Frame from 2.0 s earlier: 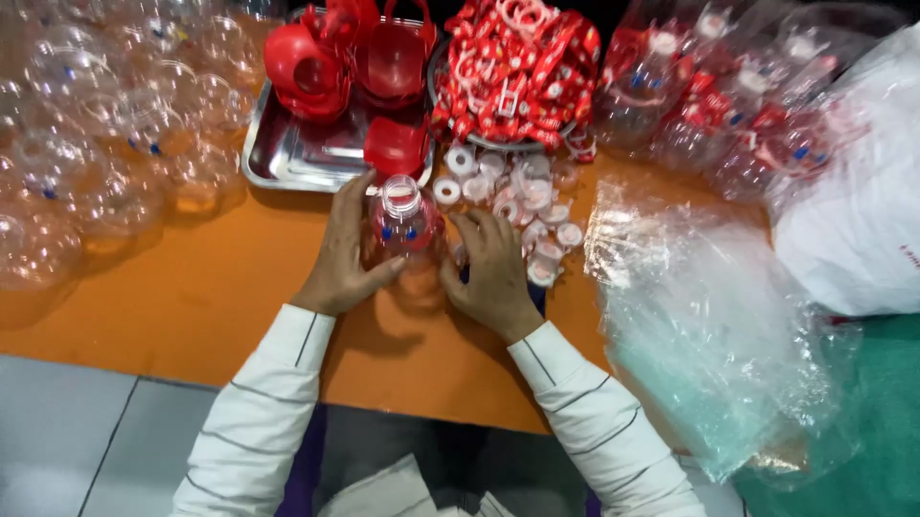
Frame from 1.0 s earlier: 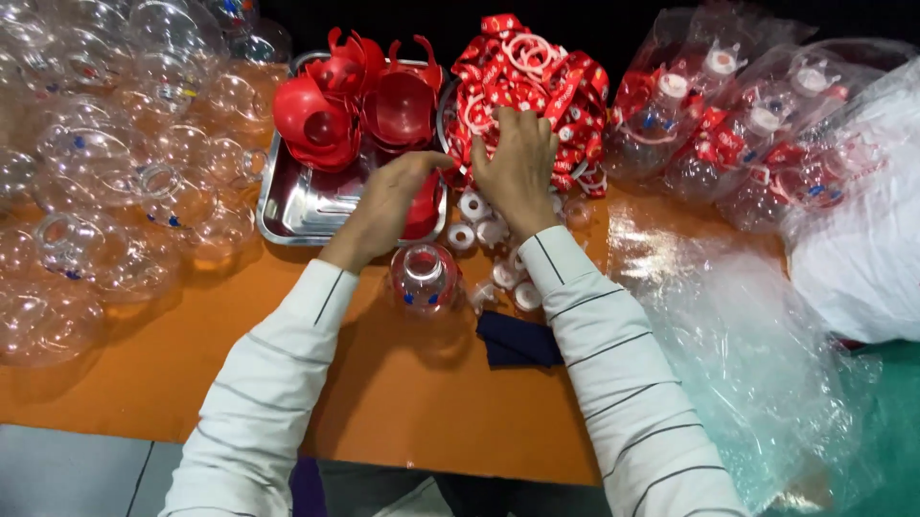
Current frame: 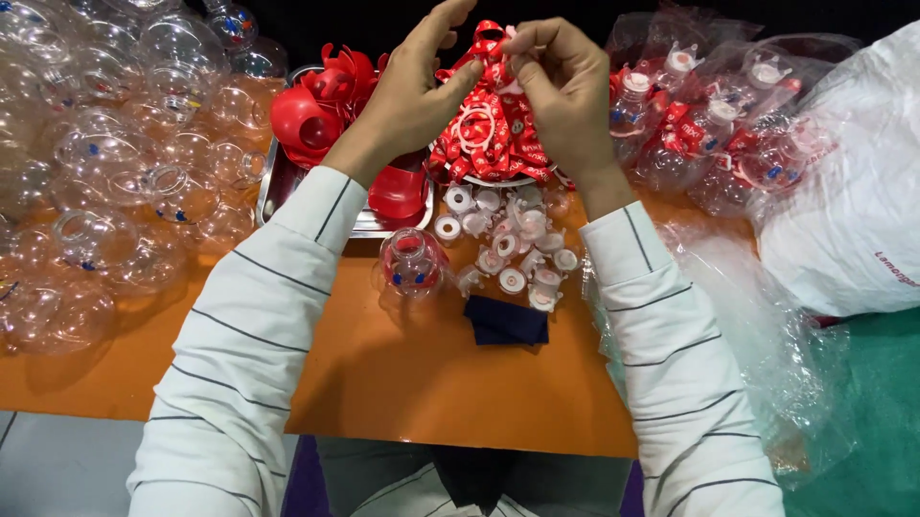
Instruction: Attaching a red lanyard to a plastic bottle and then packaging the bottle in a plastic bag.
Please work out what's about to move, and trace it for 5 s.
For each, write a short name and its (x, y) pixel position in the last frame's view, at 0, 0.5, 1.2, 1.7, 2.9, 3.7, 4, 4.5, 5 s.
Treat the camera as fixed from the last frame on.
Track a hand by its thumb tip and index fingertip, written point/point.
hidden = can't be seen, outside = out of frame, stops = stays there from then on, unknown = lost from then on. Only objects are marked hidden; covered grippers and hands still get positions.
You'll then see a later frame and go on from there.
red lanyard with pink ring: (503, 65) (517, 39) (443, 80) (493, 68) (585, 317) (606, 362) (592, 354) (555, 348) (547, 328)
left hand: (478, 67)/outside outside/(497, 8) (486, 2)/(472, 37) outside/(467, 36) (624, 264)/(595, 267) (560, 391)/(580, 343) (481, 382)/(488, 338) (507, 392)/(504, 357) (563, 368)/(566, 360)
right hand: (513, 52)/(507, 50) (512, 29)/(513, 3) (564, 177)/(578, 186) (538, 97)/(543, 111) (619, 282)/(619, 292) (710, 299)/(678, 322) (774, 303)/(748, 310) (623, 310)/(593, 306) (619, 298)/(589, 297)

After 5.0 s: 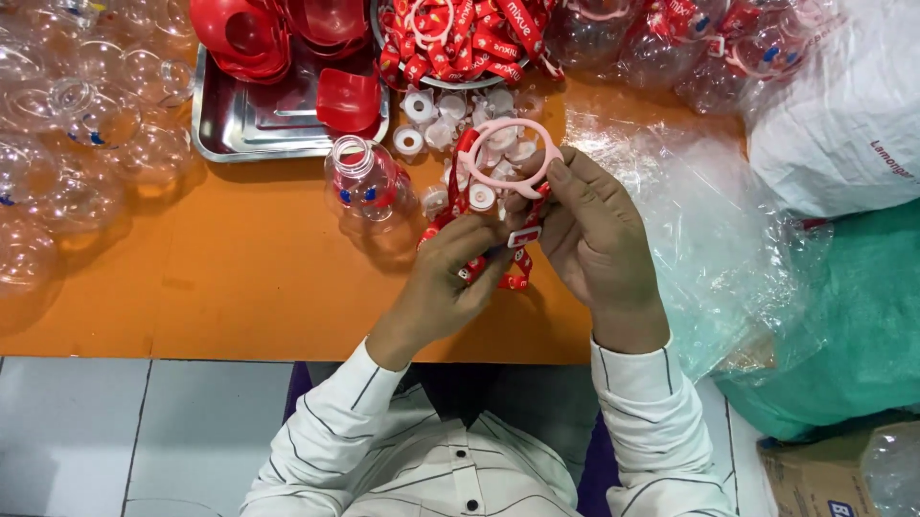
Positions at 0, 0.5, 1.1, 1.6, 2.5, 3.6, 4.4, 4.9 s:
red lanyard with pink ring: (489, 208) (494, 209) (482, 226) (469, 249) (486, 252) (536, 231) (548, 197) (552, 194)
left hand: (510, 252)/(514, 244) (508, 255)/(516, 247) (502, 266)/(516, 250) (505, 305)/(519, 293) (497, 325)/(501, 330) (515, 239)/(547, 163) (585, 163)/(588, 57) (576, 157)/(612, 18)
right hand: (559, 165)/(529, 168) (559, 166)/(530, 170) (523, 184)/(507, 200) (503, 275)/(504, 296) (573, 224)/(541, 238) (570, 230)/(552, 196) (546, 218)/(576, 219) (616, 182)/(590, 237)

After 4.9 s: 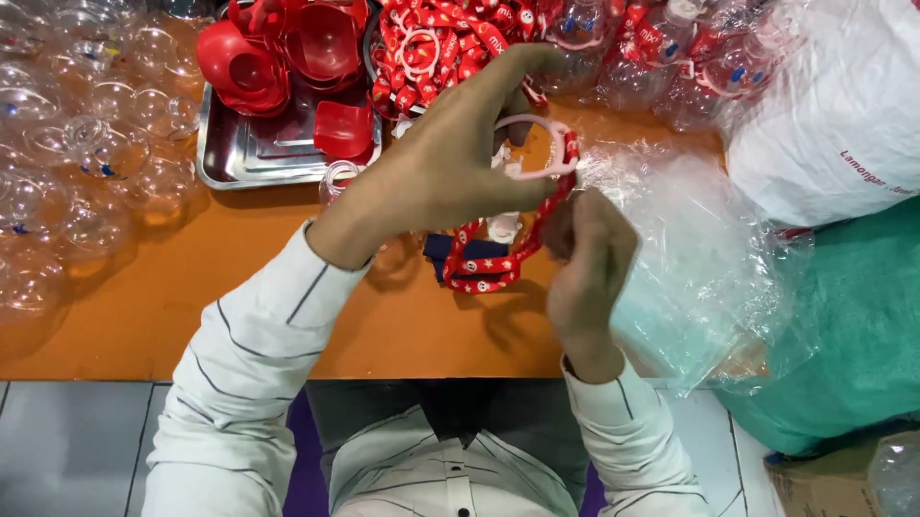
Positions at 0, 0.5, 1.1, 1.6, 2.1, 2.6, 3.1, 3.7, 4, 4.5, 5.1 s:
red lanyard with pink ring: (529, 215) (518, 242) (492, 240) (522, 227) (541, 235) (542, 237) (586, 208) (528, 233) (524, 229) (527, 227) (514, 240)
left hand: (547, 182)/(570, 62) (540, 243)/(531, 110) (468, 197)/(479, 184) (428, 191)/(437, 167) (447, 229)/(453, 207) (510, 227)/(531, 183) (464, 260)/(460, 235) (517, 240)/(492, 225) (511, 221)/(503, 233) (516, 236)/(512, 226) (518, 259)/(511, 258)
right hand: (587, 203)/(567, 254) (554, 181)/(544, 206) (555, 182)/(543, 205) (622, 170)/(608, 208) (661, 150)/(631, 189) (623, 162)/(613, 193) (736, 130)/(694, 164) (590, 169)/(576, 198) (585, 164)/(569, 198) (571, 143)/(548, 173) (536, 158)/(521, 180)

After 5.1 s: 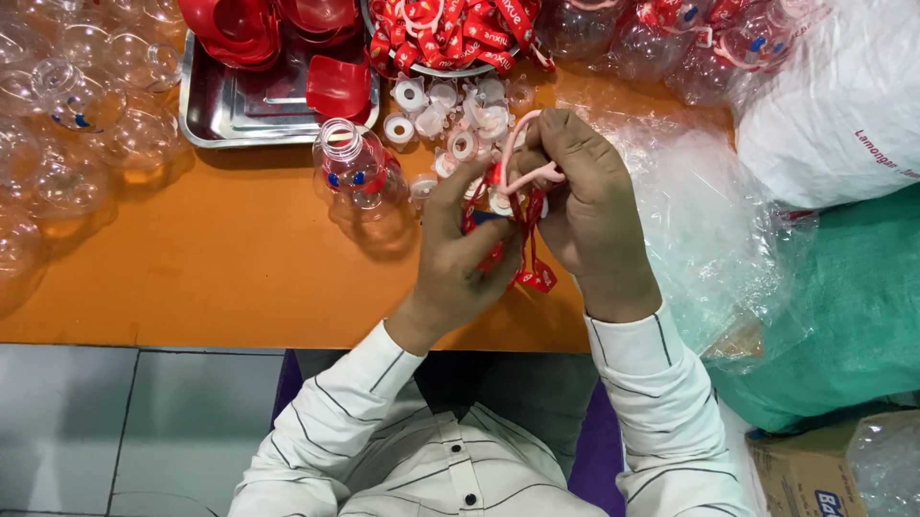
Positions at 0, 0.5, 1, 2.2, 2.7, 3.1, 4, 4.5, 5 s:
red lanyard with pink ring: (517, 208) (500, 183) (536, 182) (419, 288) (353, 239) (350, 232) (348, 225) (373, 239) (381, 243)
left hand: (520, 229)/(512, 228) (464, 126)/(456, 79) (436, 173)/(416, 186) (380, 263)/(384, 238) (289, 154)/(297, 163) (305, 143)/(310, 152) (306, 139)/(316, 141) (300, 139)/(312, 145) (318, 144)/(323, 161)
right hand: (545, 118)/(528, 142) (574, 116)/(547, 149) (673, 80)/(651, 121) (457, 251)/(453, 242) (369, 157)/(366, 158) (358, 141)/(373, 151) (350, 135)/(365, 149) (380, 132)/(395, 155) (354, 139)/(364, 164)

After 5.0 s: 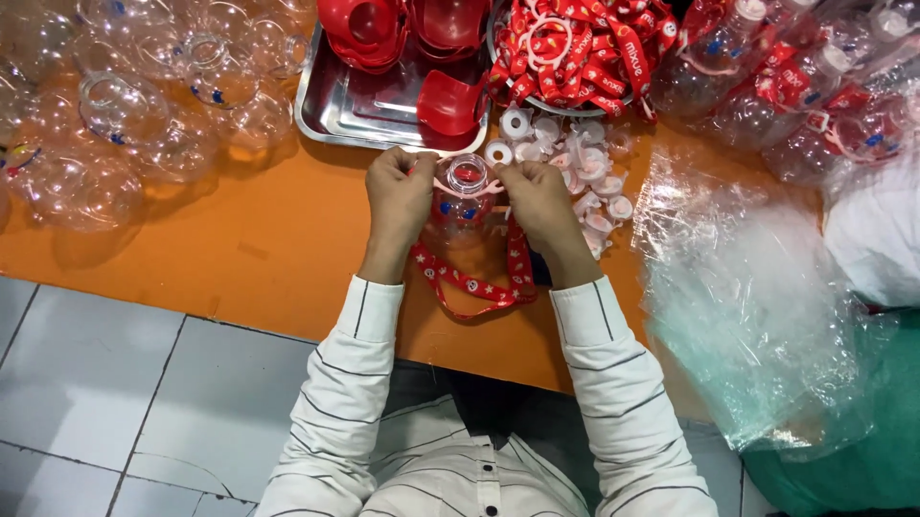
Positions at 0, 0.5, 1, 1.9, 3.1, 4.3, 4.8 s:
left hand: (427, 159)/(427, 175) (426, 173)/(430, 180) (422, 172)/(418, 194) (449, 176)/(442, 191) (433, 182)/(424, 190) (487, 252)/(477, 168) (489, 247)/(466, 173)
right hand: (475, 165)/(478, 189) (478, 176)/(481, 192) (485, 170)/(485, 189) (499, 203)/(510, 221) (494, 182)/(501, 198) (503, 202)/(500, 211) (500, 240)/(500, 251)

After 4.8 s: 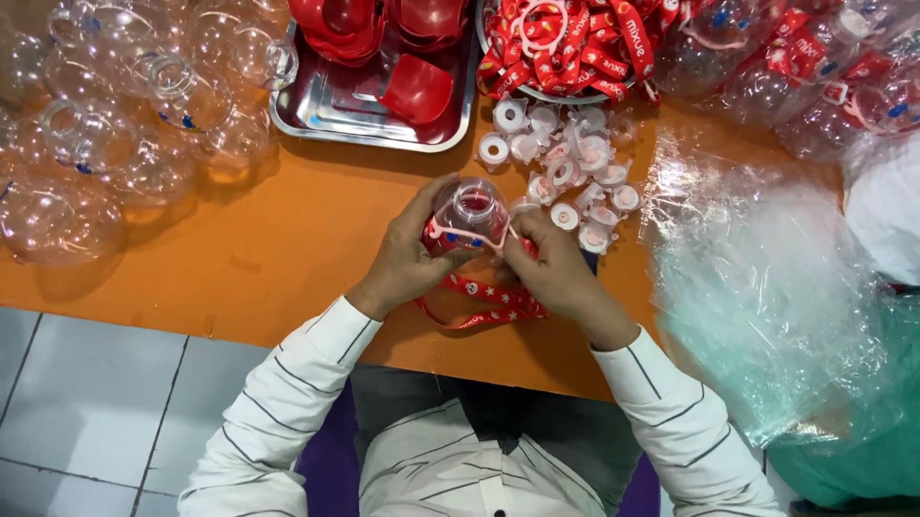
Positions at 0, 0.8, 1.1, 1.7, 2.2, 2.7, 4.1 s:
clear plastic bottle with blue eyes and red cape: (469, 221) (473, 223) (479, 232) (506, 228) (508, 238) (502, 256) (484, 260)
red lanyard with pink ring: (482, 284) (486, 287) (491, 291) (486, 287) (478, 287) (472, 292) (500, 296)
left hand: (489, 254)/(461, 177) (488, 254)/(464, 183) (489, 265)/(471, 196) (480, 257)/(473, 212) (434, 219)/(440, 210) (435, 199)/(440, 183) (500, 288)/(498, 222)
right hand: (501, 245)/(501, 256) (511, 228)/(514, 241) (515, 238)/(514, 217) (479, 247)/(482, 186) (502, 239)/(498, 196) (492, 263)/(482, 217) (526, 242)/(523, 247)

